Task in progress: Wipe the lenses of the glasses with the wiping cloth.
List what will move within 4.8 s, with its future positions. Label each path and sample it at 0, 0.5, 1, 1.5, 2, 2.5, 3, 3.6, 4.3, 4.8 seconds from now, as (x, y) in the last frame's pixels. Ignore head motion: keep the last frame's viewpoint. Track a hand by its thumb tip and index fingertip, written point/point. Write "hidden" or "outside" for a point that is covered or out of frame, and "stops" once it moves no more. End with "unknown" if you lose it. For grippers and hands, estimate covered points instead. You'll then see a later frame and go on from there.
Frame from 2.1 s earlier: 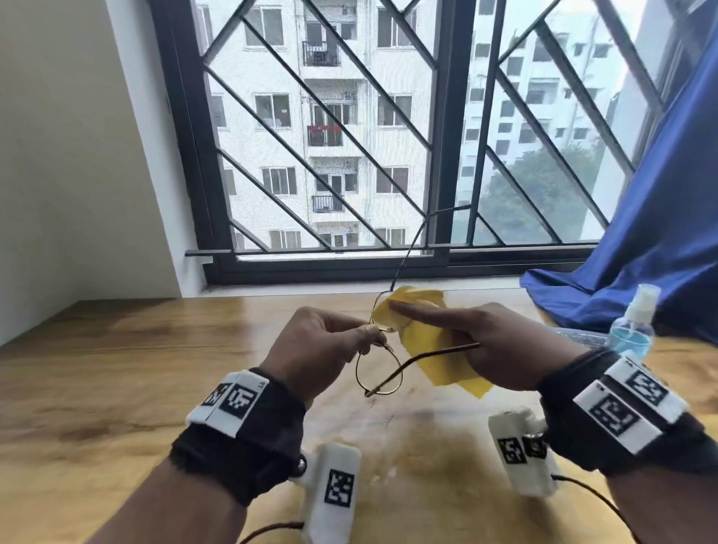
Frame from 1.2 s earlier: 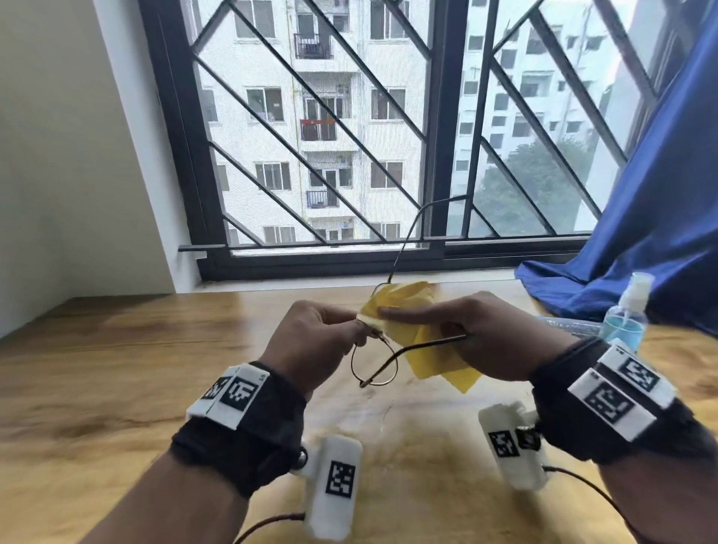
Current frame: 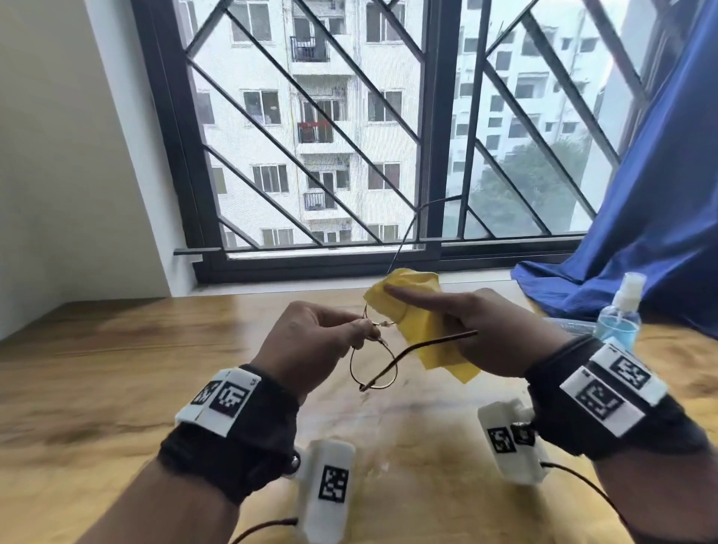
round wire-frame glasses: (378, 335) (385, 340) (373, 336) (390, 345) (380, 336) (389, 339) (377, 336) (376, 337) (377, 335) (389, 339)
yellow wiping cloth: (424, 323) (418, 341) (419, 326) (425, 345) (422, 336) (424, 337) (422, 337) (420, 339) (423, 330) (416, 333)
left hand: (365, 322)/(374, 334) (373, 327)/(381, 338) (367, 323)/(374, 332) (376, 331)/(386, 342) (373, 321)/(380, 333) (376, 325)/(387, 336) (369, 321)/(377, 331) (369, 325)/(377, 335) (368, 321)/(377, 331) (378, 327)/(387, 338)
right hand: (446, 317)/(386, 287) (431, 330)/(374, 299) (437, 320)/(383, 291) (431, 333)/(374, 300) (438, 328)/(384, 298) (435, 335)/(381, 286) (437, 331)/(387, 310) (432, 332)/(380, 309) (439, 325)/(390, 306) (428, 335)/(369, 288)

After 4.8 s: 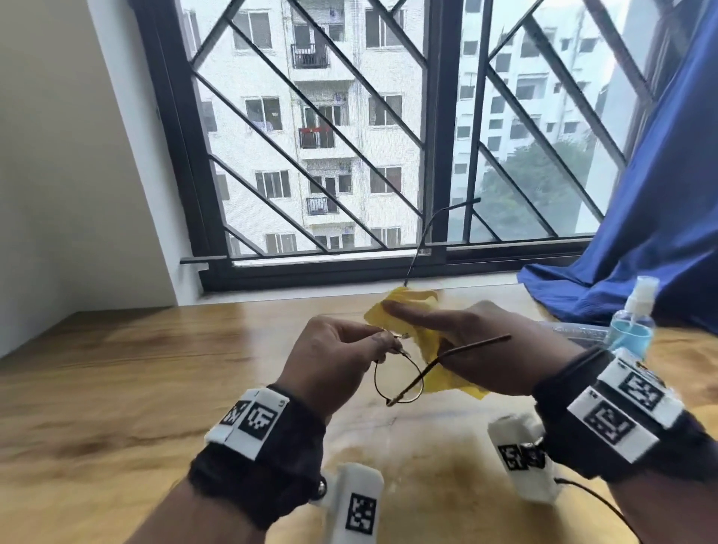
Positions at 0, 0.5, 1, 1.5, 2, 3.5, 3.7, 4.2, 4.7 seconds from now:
round wire-frame glasses: (399, 348) (387, 338) (385, 349) (397, 341) (390, 342) (385, 339) (385, 336) (394, 342) (395, 341)
yellow wiping cloth: (426, 341) (433, 338) (442, 351) (444, 360) (441, 335) (421, 341) (423, 330) (428, 343) (429, 349)
left hand: (387, 335)/(397, 346) (375, 324)/(386, 336) (382, 332)/(391, 338) (389, 325)/(394, 337) (384, 328)/(392, 339) (376, 324)/(385, 335) (371, 320)/(382, 332) (380, 327)/(393, 339) (384, 327)/(394, 339)
right hand: (439, 342)/(379, 296) (453, 340)/(389, 303) (420, 344)/(402, 324) (428, 333)/(393, 310) (441, 333)/(400, 298) (436, 348)/(383, 295) (438, 338)/(387, 289) (436, 335)/(394, 281) (433, 341)/(385, 295)

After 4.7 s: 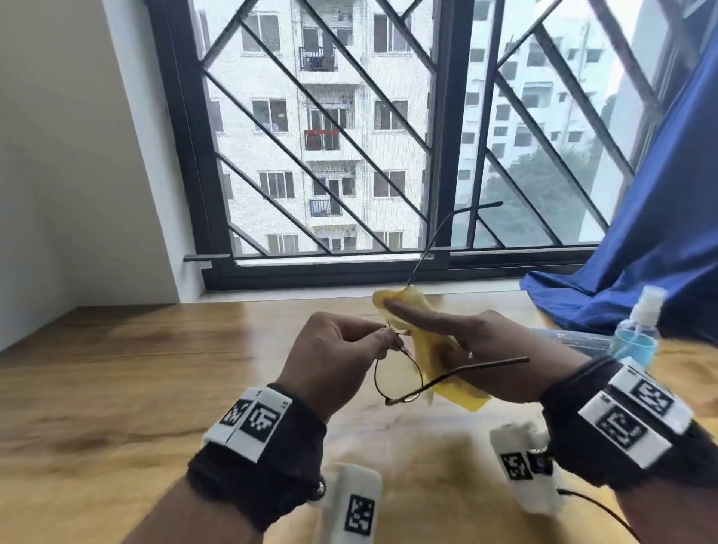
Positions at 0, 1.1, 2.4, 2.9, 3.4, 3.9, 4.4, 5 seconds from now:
round wire-frame glasses: (398, 344) (382, 317) (371, 308) (360, 301) (370, 308) (381, 308) (385, 308) (405, 302)
yellow wiping cloth: (433, 353) (419, 336) (408, 369) (393, 376) (409, 372) (428, 377) (412, 372) (416, 395)
left hand: (387, 330)/(397, 342) (373, 316)/(375, 318) (364, 314)/(373, 319) (353, 301)/(359, 307) (364, 312)/(371, 317) (377, 312)/(385, 317) (377, 307)/(386, 313) (397, 302)/(398, 300)
right hand: (436, 346)/(390, 298) (412, 343)/(396, 329) (447, 307)/(382, 321) (446, 299)/(388, 328) (449, 302)/(385, 320) (452, 289)/(391, 343) (410, 356)/(427, 334) (412, 374)/(429, 389)

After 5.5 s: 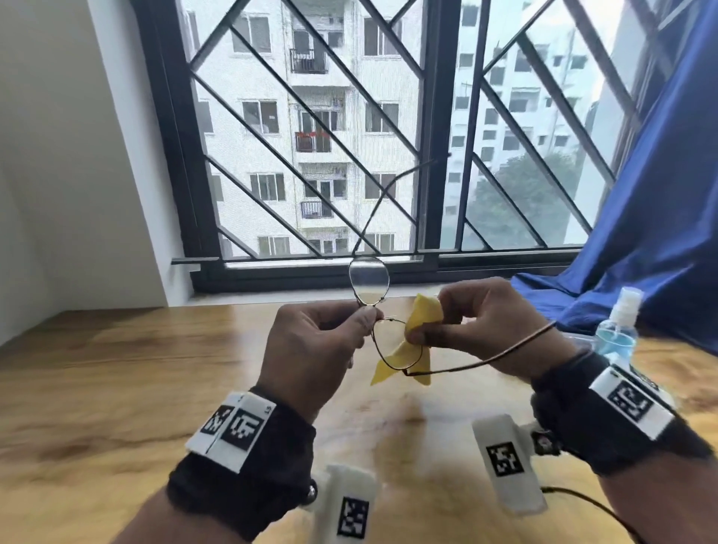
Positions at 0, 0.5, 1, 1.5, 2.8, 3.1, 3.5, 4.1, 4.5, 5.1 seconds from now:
round wire-frame glasses: (378, 313) (389, 328) (392, 328) (390, 323) (382, 313) (378, 316) (373, 312) (389, 324) (401, 345) (400, 343)
yellow wiping cloth: (413, 344) (413, 347) (404, 340) (400, 341) (399, 343) (413, 348) (407, 349) (429, 306) (417, 334) (417, 332)
left hand: (376, 310)/(379, 314) (385, 328)/(398, 337) (385, 333)/(404, 343) (383, 335)/(405, 340) (375, 314)/(387, 322) (368, 316)/(383, 324) (363, 317)/(378, 323) (376, 326)/(389, 333) (394, 342)/(405, 354) (391, 343)/(404, 353)
right hand: (413, 339)/(433, 334) (396, 354)/(400, 337) (399, 346)/(410, 334) (395, 343)/(410, 333) (406, 345)/(395, 333) (433, 334)/(386, 336) (439, 333)/(383, 329) (445, 306)/(431, 286) (419, 337)/(412, 319) (420, 331)/(413, 316)

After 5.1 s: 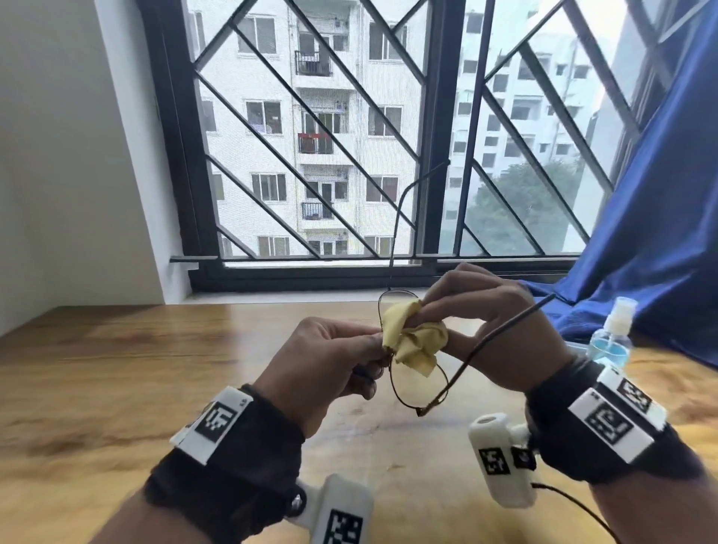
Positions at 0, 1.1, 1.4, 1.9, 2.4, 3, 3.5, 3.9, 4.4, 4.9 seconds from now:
round wire-frame glasses: (395, 347) (349, 282) (344, 274) (339, 274) (342, 279) (359, 291) (342, 284) (336, 282) (323, 276) (336, 279)
yellow wiping cloth: (412, 337) (424, 327) (406, 334) (404, 329) (396, 345) (392, 323) (379, 320) (370, 314) (360, 305) (366, 297)
left hand: (385, 347)/(398, 357) (343, 289)/(339, 287) (340, 286)/(324, 268) (330, 294)/(344, 285) (341, 290)/(343, 290) (370, 312)/(371, 323) (351, 307)/(358, 313) (341, 298)/(349, 303) (326, 287)/(332, 292) (335, 288)/(340, 299)
right hand: (414, 336)/(408, 320) (430, 317)/(426, 321) (415, 335)/(413, 322) (407, 336)/(407, 317) (400, 346)/(398, 328) (402, 323)/(397, 304) (387, 334)/(374, 313) (388, 333)/(367, 292) (392, 335)/(369, 296) (402, 322)/(376, 290)

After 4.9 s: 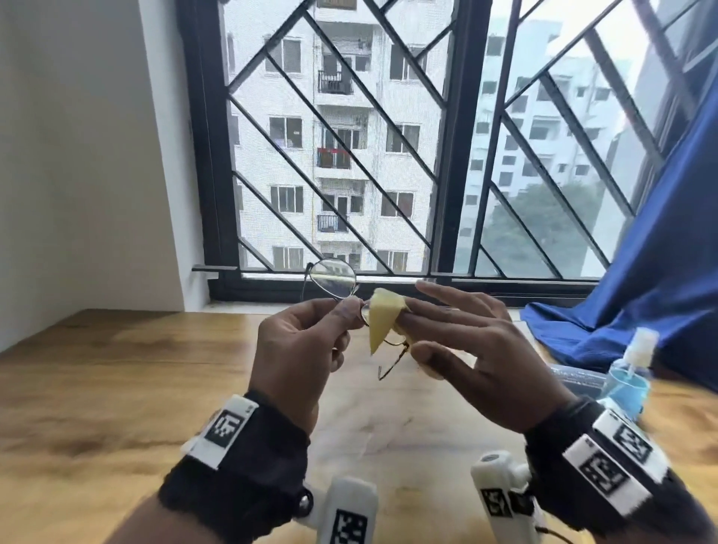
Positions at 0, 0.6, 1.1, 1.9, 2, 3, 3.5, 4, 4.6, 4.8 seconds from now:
round wire-frame glasses: (355, 297) (336, 287) (370, 300) (396, 320) (393, 319) (379, 310) (400, 327) (373, 306) (394, 325) (395, 324)
yellow wiping cloth: (384, 316) (385, 335) (419, 335) (425, 377) (420, 378) (421, 378) (421, 391) (407, 364) (405, 373) (408, 368)
left hand: (353, 305)/(357, 317) (339, 295)/(345, 303) (367, 307)/(371, 319) (398, 330)/(402, 332) (394, 327)/(397, 330) (376, 311)/(378, 316) (394, 331)/(394, 333) (372, 310)/(372, 313) (395, 330)/(396, 334) (399, 335)/(400, 337)
right hand: (418, 343)/(393, 310) (412, 354)/(387, 322) (443, 329)/(412, 298) (413, 336)/(418, 356) (409, 343)/(409, 355) (409, 354)/(410, 356) (404, 360)/(404, 358) (433, 356)/(398, 333) (409, 354)/(396, 352) (405, 363)/(400, 349)

